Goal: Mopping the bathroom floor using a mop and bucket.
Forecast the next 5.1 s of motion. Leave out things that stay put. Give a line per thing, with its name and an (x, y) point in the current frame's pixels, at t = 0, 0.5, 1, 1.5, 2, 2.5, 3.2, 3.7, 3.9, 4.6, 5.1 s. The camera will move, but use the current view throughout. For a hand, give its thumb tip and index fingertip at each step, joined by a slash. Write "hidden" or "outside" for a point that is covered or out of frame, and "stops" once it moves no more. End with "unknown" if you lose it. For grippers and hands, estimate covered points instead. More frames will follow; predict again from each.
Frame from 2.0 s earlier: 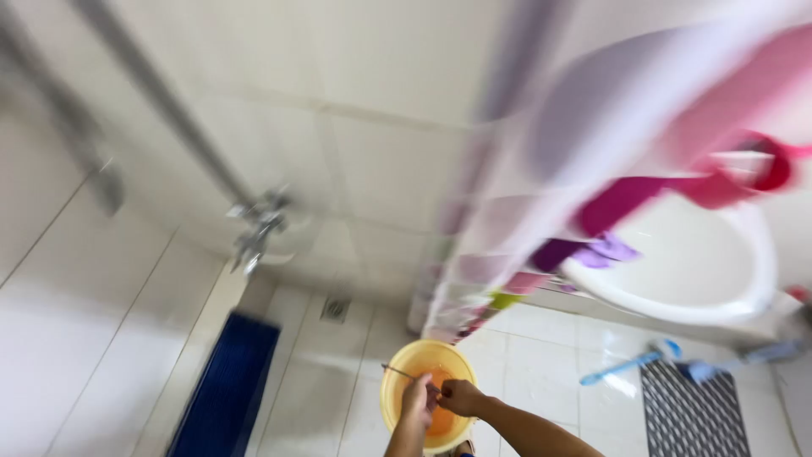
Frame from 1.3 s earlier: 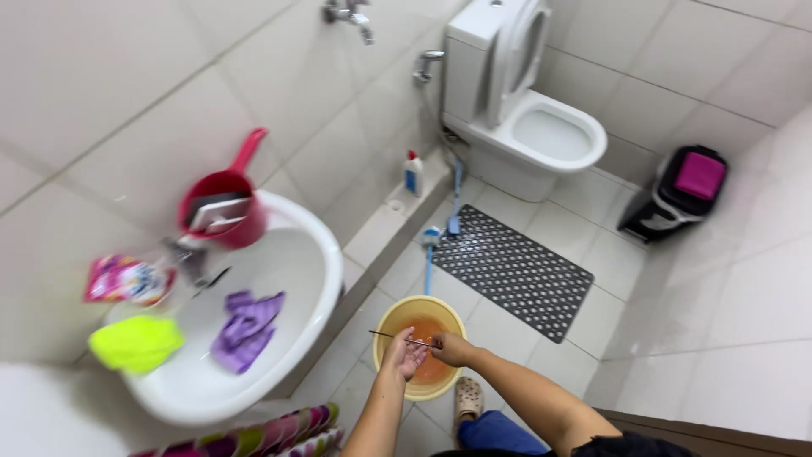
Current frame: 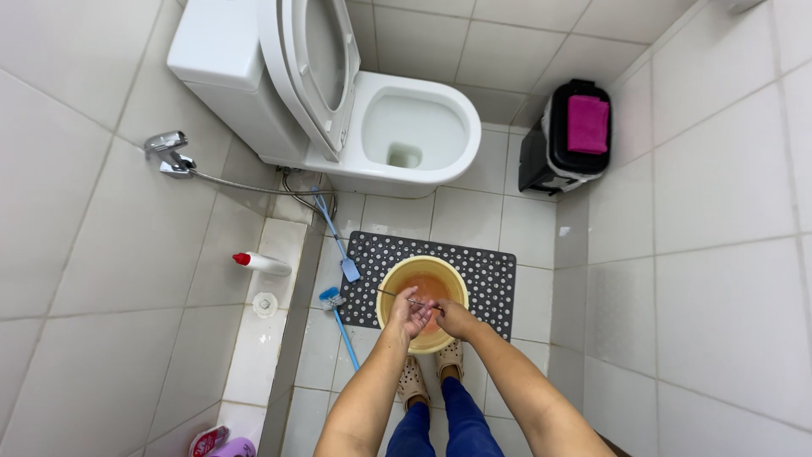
yellow plastic bucket: (422, 302) (410, 273) (415, 263) (409, 274) stops
left hand: (413, 288)/(415, 300) (405, 263)/(410, 267) (409, 273)/(411, 270) (404, 313)/(408, 298) (400, 434)/(393, 406) outside outside outside outside outside outside
right hand: (437, 316)/(433, 306) (424, 284)/(422, 273) (439, 289)/(432, 286) (453, 307)/(448, 293) (438, 394)/(431, 380) outside outside outside outside outside outside

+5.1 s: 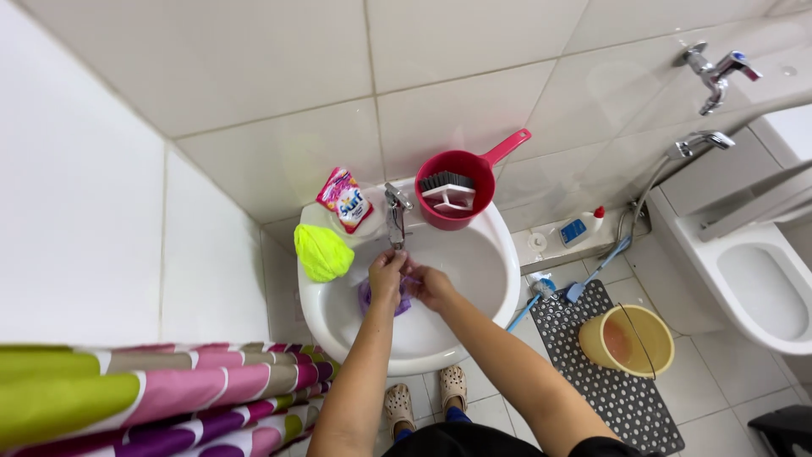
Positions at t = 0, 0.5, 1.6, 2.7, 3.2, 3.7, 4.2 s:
left hand: (404, 252)/(404, 249) (381, 264)/(379, 264) (397, 255)/(402, 252) (610, 384)/(613, 380) outside outside outside
right hand: (415, 262)/(409, 263) (391, 258)/(389, 254) (389, 238)/(390, 208) (618, 356)/(593, 363) outside outside outside

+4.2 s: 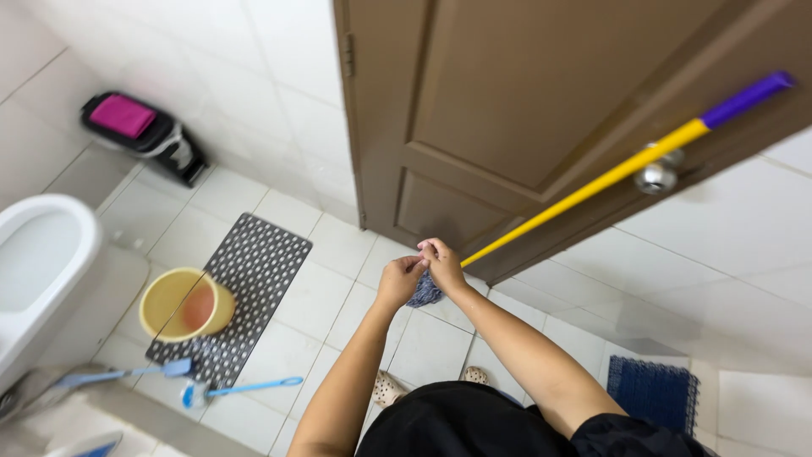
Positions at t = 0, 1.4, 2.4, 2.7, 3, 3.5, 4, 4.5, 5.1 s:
yellow-handled string mop: (584, 193) (517, 221) (250, 255) (143, 265) (118, 192) (134, 181) (17, 173) outside outside
left hand: (426, 262)/(421, 260) (524, 216)/(513, 217) (258, 241)/(271, 255) (166, 233)/(181, 249) (130, 167)/(146, 189) (160, 178)/(155, 182) (67, 174)/(62, 173) outside outside
right hand: (424, 244)/(420, 246) (509, 241)/(501, 218) (314, 280)/(302, 267) (245, 266)/(230, 255) (207, 208)/(192, 205) (205, 191)/(195, 193) (128, 189)/(120, 188) (22, 122)/(23, 137) (21, 93)/(20, 110)

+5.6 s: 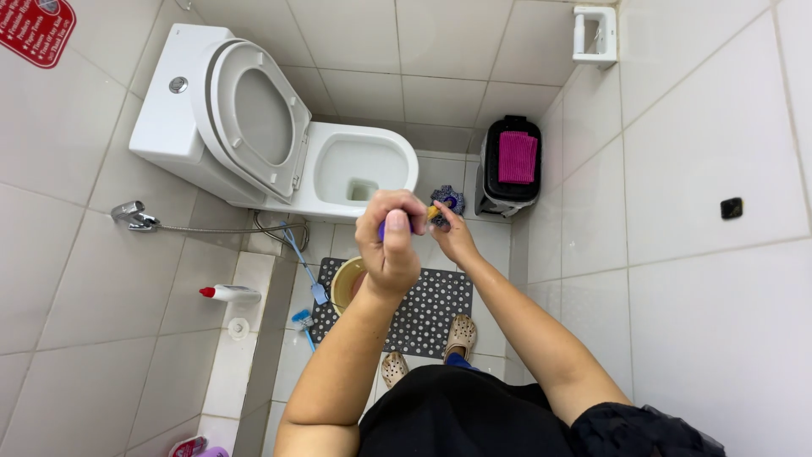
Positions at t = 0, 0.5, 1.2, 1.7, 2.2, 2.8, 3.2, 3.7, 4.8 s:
yellow-handled string mop: (430, 213) (393, 251) (429, 229) (406, 225) (448, 250) (435, 272) (369, 363) (394, 325) (450, 275)
left hand: (398, 213)/(417, 210) (412, 316)/(411, 327) (426, 296)/(426, 295) (358, 284)/(362, 295) (510, 347)/(495, 345) (477, 345)/(464, 352) outside (399, 441)/(378, 452) (489, 262)/(474, 286)
right hand: (434, 226)/(436, 204) (410, 263)/(405, 275) (418, 221)/(426, 221) (399, 240)/(402, 225) (432, 245)/(434, 243) (419, 260)/(424, 253) (369, 346)/(371, 337) (387, 294)/(394, 295) (495, 219)/(488, 247)

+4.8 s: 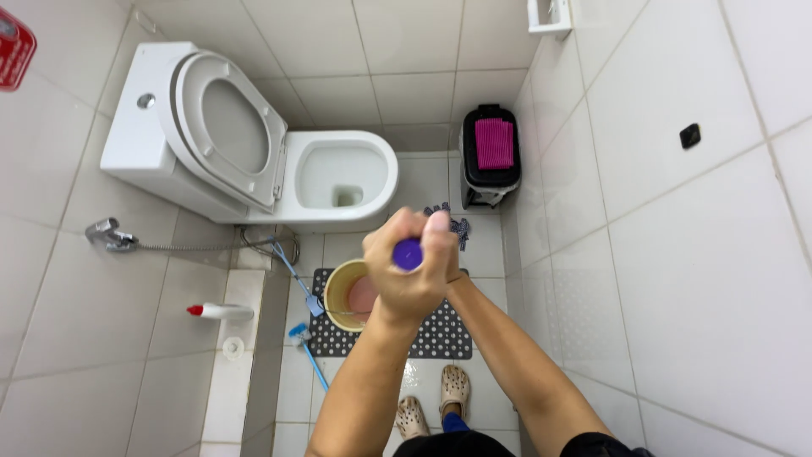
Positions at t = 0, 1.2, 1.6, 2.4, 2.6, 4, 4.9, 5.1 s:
yellow-handled string mop: (414, 249) (437, 231) (412, 251) (320, 295) (341, 256) (374, 334) (400, 383) (422, 395)
left hand: (440, 217)/(429, 248) (500, 263)/(483, 277) (439, 275)/(424, 298) (231, 309)/(227, 335) (271, 274)/(268, 298) (309, 382)/(301, 389) outside outside
right hand: (461, 191)/(458, 221) (415, 226)/(420, 217) (399, 246)/(398, 240) (332, 267)/(339, 269) (348, 241)/(353, 243) (396, 312)/(403, 302) (390, 330)/(402, 335) (421, 349)/(426, 341)

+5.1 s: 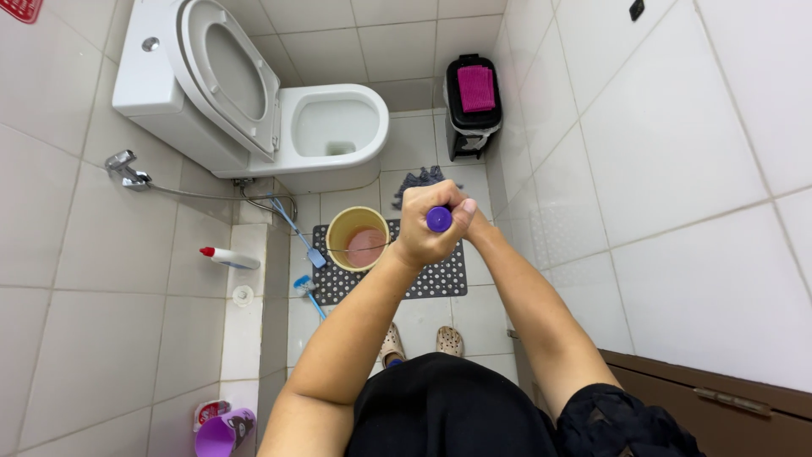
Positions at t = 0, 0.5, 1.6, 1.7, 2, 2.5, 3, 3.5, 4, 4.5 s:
yellow-handled string mop: (435, 212) (463, 238) (449, 369) (458, 353) (465, 337) (438, 405) (413, 367) (433, 326) (415, 429) (436, 422)
left hand: (471, 202)/(456, 215) (489, 249)/(469, 256) (453, 451)/outside (464, 434)/(447, 447) (474, 437)/(466, 445) outside outside (464, 445)/outside outside outside
right hand: (428, 211)/(432, 206) (457, 239)/(453, 237) (433, 335)/(447, 326) (440, 325)/(457, 309) (454, 315)/(459, 297) (416, 362)/(423, 353) (396, 328)/(396, 320) (420, 294)/(418, 292) (391, 386)/(410, 391) (414, 358)/(432, 367)

